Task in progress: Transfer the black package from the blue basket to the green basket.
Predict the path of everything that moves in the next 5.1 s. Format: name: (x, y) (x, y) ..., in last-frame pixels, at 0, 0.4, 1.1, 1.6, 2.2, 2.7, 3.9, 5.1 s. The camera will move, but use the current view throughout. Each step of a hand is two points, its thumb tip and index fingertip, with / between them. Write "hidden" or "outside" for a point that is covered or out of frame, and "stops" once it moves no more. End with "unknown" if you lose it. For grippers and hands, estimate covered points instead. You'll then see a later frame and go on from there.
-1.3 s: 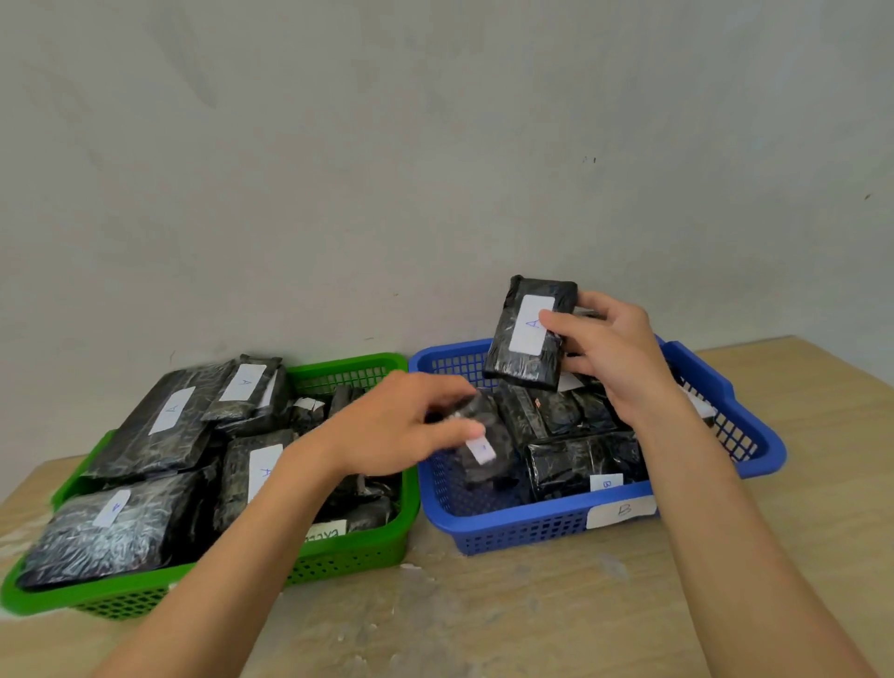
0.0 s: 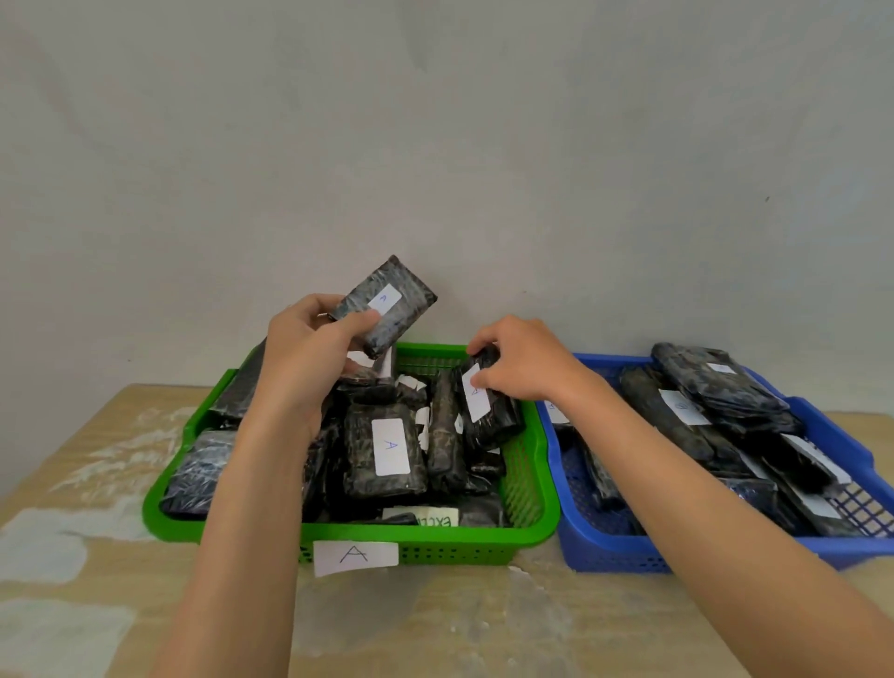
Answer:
small gray-black package with small A label: (384, 303) (387, 310) (400, 326) (420, 346) (428, 376) stops
long black package with small B label: (444, 513) (444, 513) (444, 513) (444, 513) (444, 513) (444, 513) (482, 414) (386, 338)
left hand: (372, 312)/(357, 303) (382, 324)/(357, 309) (397, 344)/(372, 322) (423, 360)/(392, 333) (419, 389)/(409, 366) (428, 475)/(427, 430) (466, 456)/(462, 392) (380, 376)/(359, 344)
right hand: (473, 377)/(468, 349) (480, 466)/(470, 388) (494, 459)/(464, 390) (481, 476)/(467, 398) (437, 412)/(423, 363) (466, 527)/(464, 500) (536, 422)/(530, 390) (500, 383)/(491, 399)

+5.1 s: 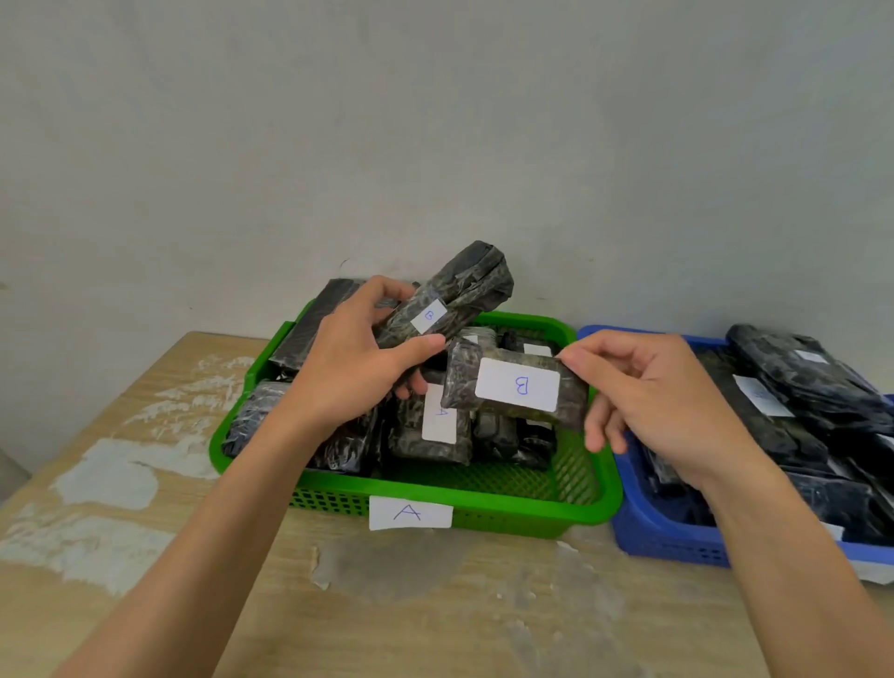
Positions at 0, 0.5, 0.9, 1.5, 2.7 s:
long black package with small B label: (444, 299) (534, 340) (666, 407) (648, 467) (628, 480)
flat black package with large B label: (514, 384) (778, 327) (828, 352) (786, 383) (759, 386)
left hand: (439, 337)/(420, 303) (518, 363)/(513, 324) (666, 391)/(661, 375) (714, 434)/(671, 412) (682, 485)/(640, 431)
right hand: (567, 353)/(556, 370) (822, 358)/(839, 329) (847, 363)/(850, 363) (800, 395)/(801, 393) (768, 396)/(775, 393)

